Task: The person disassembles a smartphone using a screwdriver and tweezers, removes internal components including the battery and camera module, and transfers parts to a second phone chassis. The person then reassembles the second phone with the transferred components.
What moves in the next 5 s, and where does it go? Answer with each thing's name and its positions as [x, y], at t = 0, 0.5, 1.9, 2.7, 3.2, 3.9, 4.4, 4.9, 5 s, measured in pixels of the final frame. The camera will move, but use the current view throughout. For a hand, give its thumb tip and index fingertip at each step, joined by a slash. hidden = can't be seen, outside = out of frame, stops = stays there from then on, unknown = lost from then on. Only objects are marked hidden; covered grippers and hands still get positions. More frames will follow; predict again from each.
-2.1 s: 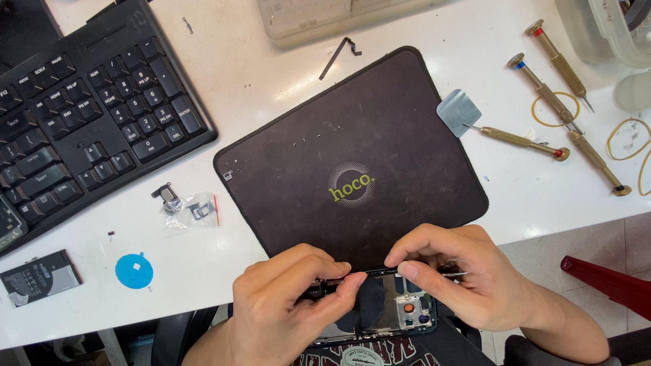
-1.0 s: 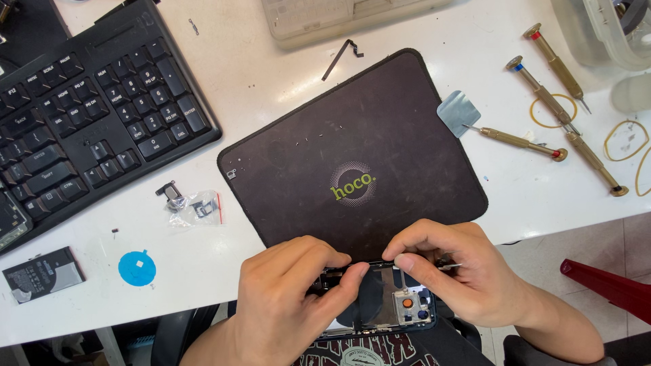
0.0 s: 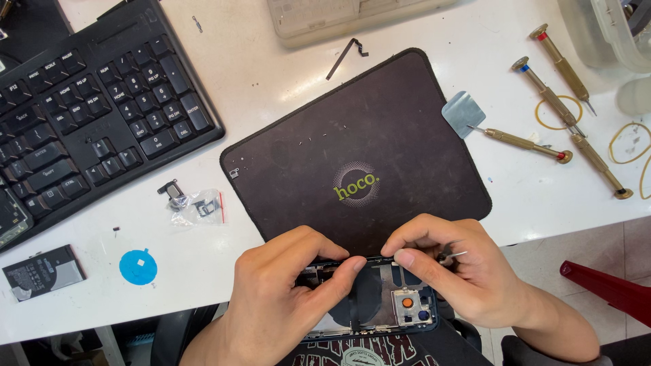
blue phone chassis with black charging coil: [363, 300] [368, 265] [343, 230] stops
curved metal tweezers: [450, 255] [450, 209] [428, 199] [437, 197] [428, 207] [421, 203] [431, 189] [433, 198] [434, 198]
left hand: [356, 265]/[340, 261] [355, 316]/[346, 216] [371, 272]/[361, 190] [350, 281]/[339, 196] [348, 274]/[340, 206] [350, 276]/[337, 207] stops
right hand: [405, 257]/[391, 255] [408, 220]/[395, 221] [412, 208]/[407, 185] [426, 203]/[419, 180] [431, 218]/[402, 194] [424, 212]/[391, 190] [424, 209]/[391, 184] [435, 208]/[407, 186] [435, 206]/[406, 185]

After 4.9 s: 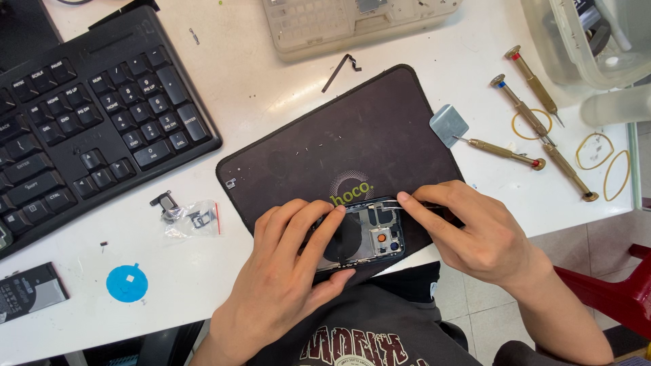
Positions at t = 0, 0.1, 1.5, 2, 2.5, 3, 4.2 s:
blue phone chassis with black charging coil: [344, 237] [344, 236] [342, 238] [341, 238] [343, 235] [346, 238] [358, 236]
curved metal tweezers: [427, 205] [427, 205] [403, 228] [396, 245] [418, 262] [423, 203] [475, 196]
left hand: [348, 281]/[338, 211] [348, 280]/[338, 211] [357, 285]/[333, 212] [359, 285]/[335, 215] [351, 286]/[346, 240] [346, 281]/[343, 245] [345, 278]/[340, 238]
right hand: [428, 215]/[403, 194] [428, 213]/[403, 194] [382, 224]/[382, 204] [377, 232]/[384, 214] [397, 265]/[394, 250] [402, 217]/[399, 182] [453, 195]/[452, 177]

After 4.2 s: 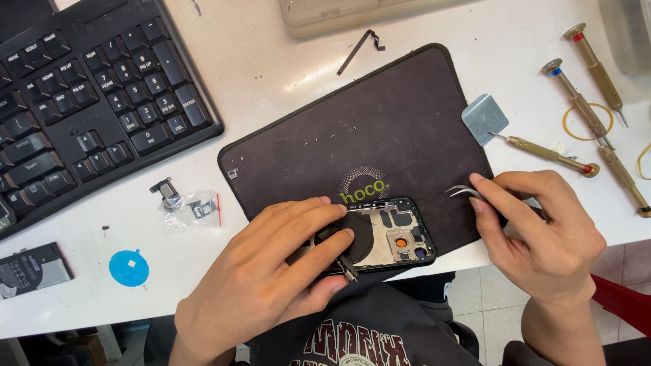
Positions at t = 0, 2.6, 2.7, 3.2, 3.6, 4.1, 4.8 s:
curved metal tweezers: [503, 201] [476, 141] [482, 144] [495, 184] [493, 188] [518, 222] [518, 222]
phone chassis with silver plate and round metal ring: hidden outside outside outside outside outside [398, 313]
left hand: [346, 283]/[343, 240] outside outside outside/[190, 288] outside/[228, 262] outside outside/[343, 267]
right hand: [477, 198]/[479, 178] [451, 140]/[450, 123] [458, 146]/[457, 129] [488, 183]/[492, 170] [484, 190]/[491, 176] [429, 311]/[407, 262] outside/[419, 262]

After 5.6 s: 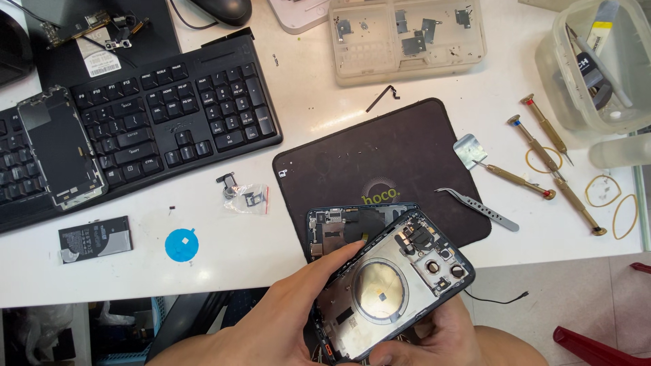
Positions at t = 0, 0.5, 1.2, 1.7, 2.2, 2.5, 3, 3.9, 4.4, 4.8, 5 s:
blue phone chassis with black charging coil: [358, 228] [358, 228] [358, 228] [358, 228] [358, 228] [358, 228] [369, 236] [365, 231] [365, 233] [355, 231] [345, 232]
phone chassis with silver plate and round metal ring: [388, 287] [381, 290] [360, 293] [361, 292] [359, 289] [356, 287] [270, 262] [253, 256] [279, 257] [280, 259] [255, 270]
left hand: outside/[354, 243] outside/[346, 250] [347, 353]/[345, 252] [346, 334]/[349, 264] [350, 330]/[360, 260] [346, 329]/[362, 258] [271, 296]/[259, 226] [261, 285]/[239, 223] [279, 300]/[260, 215] [278, 305]/[269, 223] [255, 317]/[243, 234]
right hand: [381, 349]/[390, 263] [372, 348]/[381, 267] [406, 324]/[402, 260] [401, 316]/[402, 264] [396, 316]/[397, 263] [395, 315]/[393, 264] [408, 281]/[413, 199] [399, 262]/[389, 197] [402, 264]/[389, 198] [392, 265]/[378, 195] [386, 262]/[369, 193]

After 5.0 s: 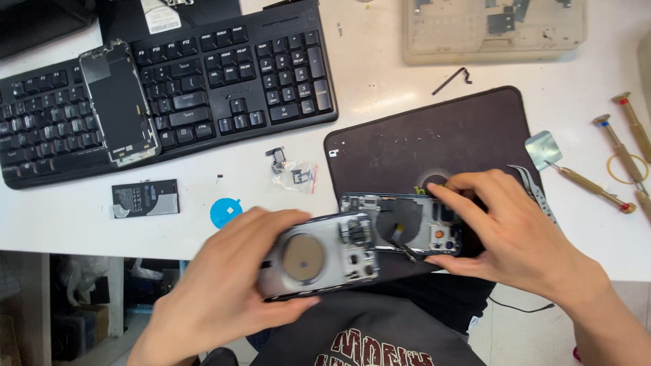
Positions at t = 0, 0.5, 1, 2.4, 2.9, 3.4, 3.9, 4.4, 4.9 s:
blue phone chassis with black charging coil: [400, 225] [334, 249] [288, 245] stops
curved metal tweezers: [535, 193] [535, 193] [535, 193] [509, 227] [491, 243] [491, 249] [493, 247] [492, 244] [488, 243]
phone chassis with silver plate and round metal ring: [310, 256] [158, 329] [267, 317] [474, 278] [480, 271] [477, 268] [476, 268] stops
left hand: [308, 303]/[301, 218] [183, 358]/[123, 283] [238, 311]/[253, 276] [467, 317]/[472, 242] [473, 308]/[481, 222] [477, 306]/[478, 210] [475, 307]/[477, 209] [475, 307]/[477, 211] [472, 309]/[472, 222]
right hand: [439, 261]/[432, 187] [369, 282]/[363, 214] [350, 291]/[343, 221] [551, 252]/[566, 237] [515, 268]/[500, 240] [512, 274]/[501, 242] [511, 273]/[498, 240] [510, 271]/[492, 240] [511, 262]/[494, 238]

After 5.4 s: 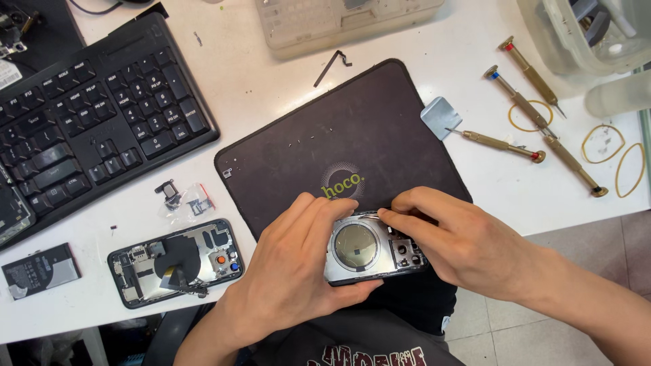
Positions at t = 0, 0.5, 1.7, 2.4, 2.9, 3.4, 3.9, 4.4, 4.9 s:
curved metal tweezers: [415, 215] [465, 200] [433, 215] [427, 212] [442, 250] [421, 315] [422, 332] [461, 293] [454, 291]
phone chassis with silver plate and round metal ring: [361, 246] [357, 243] [364, 244] [365, 247] [368, 263] [373, 309] [378, 320] [379, 301] [377, 304]
left hand: [372, 284]/[352, 205] [366, 283]/[348, 199] [378, 284]/[356, 199] [379, 281]/[362, 212] [375, 284]/[372, 244] [352, 303]/[375, 332] [356, 318]/[374, 348] [383, 336]/[371, 281] [389, 346]/[361, 276]
right hand: [413, 236]/[386, 213] [467, 219]/[445, 192] [417, 237]/[399, 211] [419, 233]/[397, 211] [434, 260]/[416, 233] [448, 318]/[436, 311] [448, 335]/[434, 329] [462, 307]/[442, 272] [451, 309]/[437, 272]

